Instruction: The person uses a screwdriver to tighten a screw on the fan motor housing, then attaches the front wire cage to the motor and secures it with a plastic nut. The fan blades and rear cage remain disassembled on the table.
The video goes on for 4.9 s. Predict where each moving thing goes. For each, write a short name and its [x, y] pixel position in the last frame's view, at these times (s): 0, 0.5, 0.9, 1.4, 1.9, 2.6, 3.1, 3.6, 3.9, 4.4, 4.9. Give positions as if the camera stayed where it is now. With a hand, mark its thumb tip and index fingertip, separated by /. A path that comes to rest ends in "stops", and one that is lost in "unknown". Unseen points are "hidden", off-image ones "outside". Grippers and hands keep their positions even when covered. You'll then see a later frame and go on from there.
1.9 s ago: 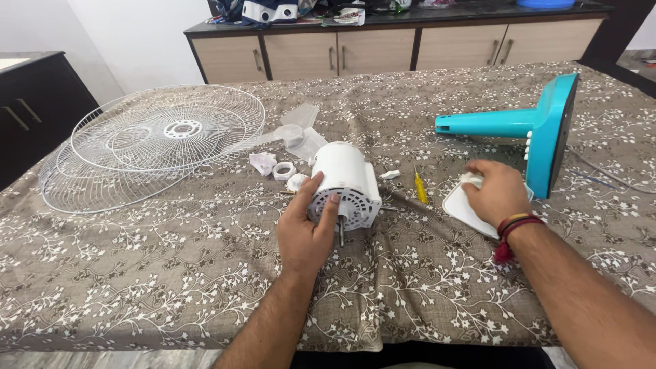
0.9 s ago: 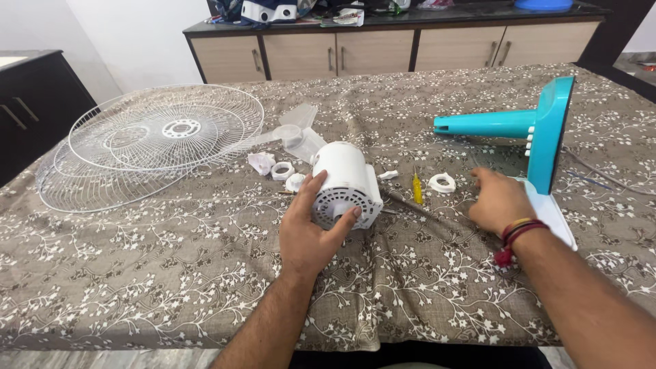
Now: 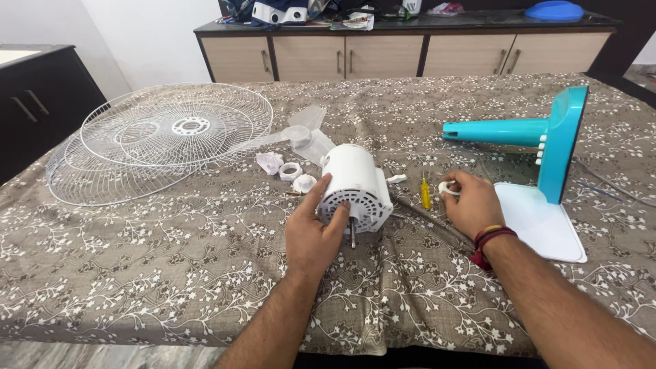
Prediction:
white wire cage with perforated hub: [184, 125] [184, 125] [184, 125] [184, 125] [184, 125] [184, 125] [184, 125] [178, 130] [179, 132] [209, 83] [235, 111]
white plastic ring nut: [448, 189] [445, 191] [459, 192] [479, 193] stops
yellow screwdriver: [424, 192] [424, 196] [454, 176] [462, 180] stops
small white plastic knob: [397, 178] [397, 178] [397, 178] [403, 178] [419, 177] [444, 174] stops
left hand: [344, 207]/[327, 177] [344, 204]/[328, 177] [342, 204]/[327, 178] [340, 203]/[324, 177] [340, 205]/[325, 179] [337, 207]/[326, 183] [238, 174]/[227, 180] [195, 162]/[192, 173] [190, 176]/[170, 172] [219, 171]/[183, 162] [232, 196]/[201, 185]
right hand: [445, 194]/[446, 181] [432, 194]/[431, 185] [449, 188]/[446, 181] [421, 190]/[400, 184] [448, 179]/[442, 175] [369, 222]/[386, 191] [375, 213]/[383, 172] [375, 211]/[384, 170] [373, 212]/[382, 170] [376, 212]/[382, 167] [372, 210]/[392, 164]

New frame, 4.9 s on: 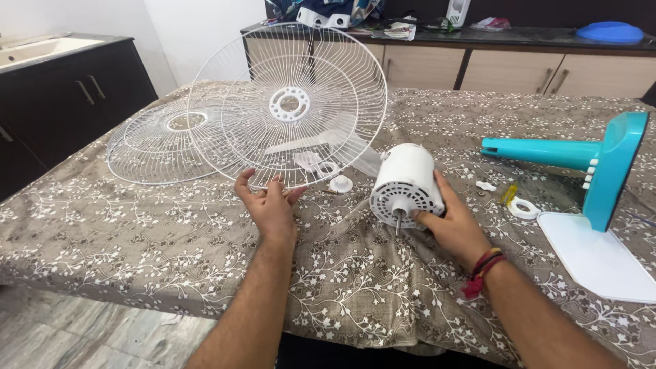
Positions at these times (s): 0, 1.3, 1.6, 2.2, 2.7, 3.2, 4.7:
white fan motor: [406, 186] [429, 169] [429, 169] [432, 171] [438, 170] [429, 158] [398, 176]
white wire cage with perforated hub: [289, 105] [363, 92] [423, 90] [458, 91] [451, 92] [442, 92] [419, 78]
left hand: [278, 183]/[250, 170] [308, 186]/[286, 155] [348, 183]/[329, 147] [405, 220]/[412, 190] [424, 207]/[436, 199] [399, 155]/[400, 135] [398, 134]/[395, 126]
right hand: [410, 211]/[434, 169] [466, 174]/[473, 157] [487, 175]/[487, 158] [521, 175]/[526, 162] [513, 184]/[515, 167] [496, 188]/[490, 171] [530, 149]/[499, 148]

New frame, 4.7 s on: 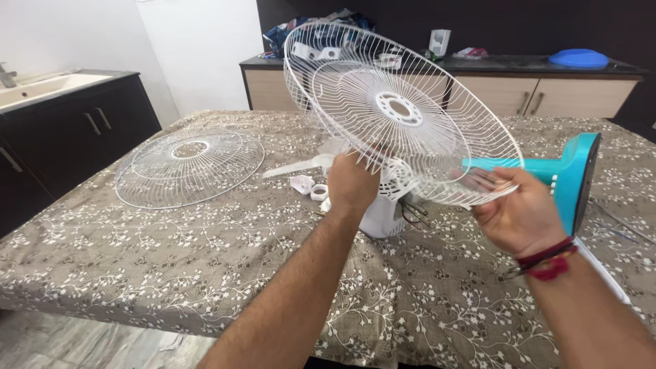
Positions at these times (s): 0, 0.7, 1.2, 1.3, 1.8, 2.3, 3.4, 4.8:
white wire cage with perforated hub: [398, 111] [382, 157] [390, 173] [390, 176] [393, 172] [392, 172] stops
left hand: [381, 160]/[379, 152] [398, 179]/[380, 154] [388, 207]/[366, 175] [388, 209]/[368, 179] [387, 214]/[363, 180] [390, 212]/[368, 186] [403, 203]/[375, 169] [398, 208]/[373, 182]
right hand: [499, 172]/[473, 171] [511, 161]/[482, 178] [512, 177]/[481, 190] [512, 179]/[480, 191] [517, 180]/[486, 194] [516, 191]/[500, 198] [522, 175]/[534, 158] [508, 198]/[513, 161]

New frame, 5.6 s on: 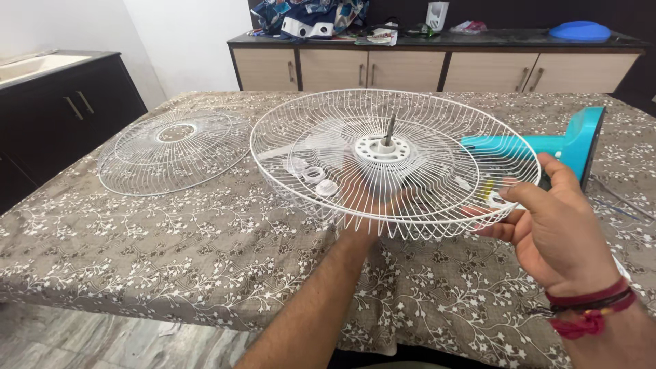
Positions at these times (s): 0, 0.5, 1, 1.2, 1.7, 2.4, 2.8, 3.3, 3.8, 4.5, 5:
white wire cage with perforated hub: [385, 151] [384, 148] [381, 148] [383, 150] [386, 152] [386, 154] [383, 155] [391, 152] [390, 155] [396, 148] [399, 149]
left hand: [401, 193]/[376, 168] [401, 185]/[377, 162] [401, 183]/[378, 161] [407, 174]/[384, 152] [413, 166]/[391, 146] [412, 161]/[392, 142] [410, 161]/[392, 145] [400, 172]/[384, 158] [399, 172]/[384, 160] [402, 165]/[387, 155] [402, 163]/[389, 154]
right hand: [509, 183]/[540, 154] [498, 195]/[542, 167] [492, 196]/[536, 159] [497, 192]/[542, 153] [527, 173]/[537, 125] [513, 178]/[518, 145] [518, 180]/[534, 134] [530, 183]/[526, 144] [530, 174]/[524, 135] [542, 179]/[543, 139] [547, 177]/[548, 142]

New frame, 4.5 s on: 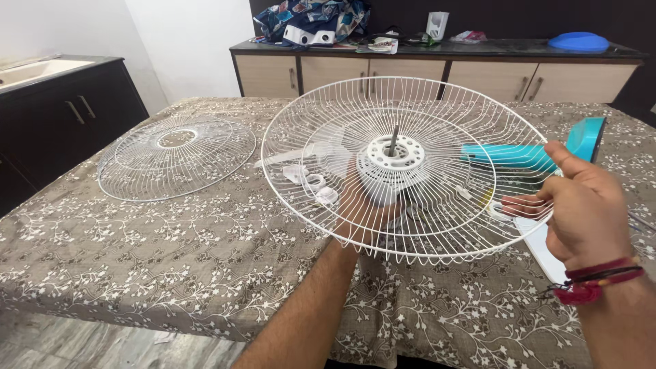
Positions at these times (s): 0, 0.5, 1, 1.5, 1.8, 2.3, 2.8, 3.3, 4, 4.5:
left hand: [404, 173]/[389, 163] [404, 171]/[391, 162] [403, 171]/[391, 164] [398, 183]/[387, 177] [393, 204]/[381, 197] unknown
right hand: [544, 190]/[546, 150] [550, 187]/[550, 152] [551, 186]/[553, 150] [542, 191]/[550, 153] [551, 177]/[542, 167] [477, 243]/[503, 224] [469, 249]/[481, 241] [435, 261]/[441, 254] [449, 250]/[449, 260] [433, 267]/[446, 276]

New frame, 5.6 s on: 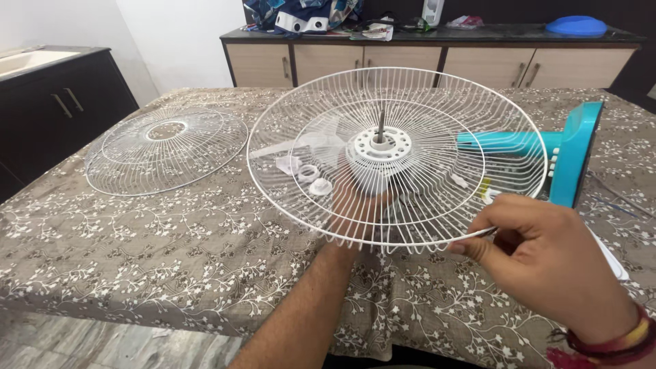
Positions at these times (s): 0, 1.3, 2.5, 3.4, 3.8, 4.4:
right hand: [452, 248]/[472, 256] [474, 244]/[480, 227] [525, 159]/[497, 149] [531, 158]/[508, 157] [537, 152]/[511, 155] [472, 205]/[466, 198]

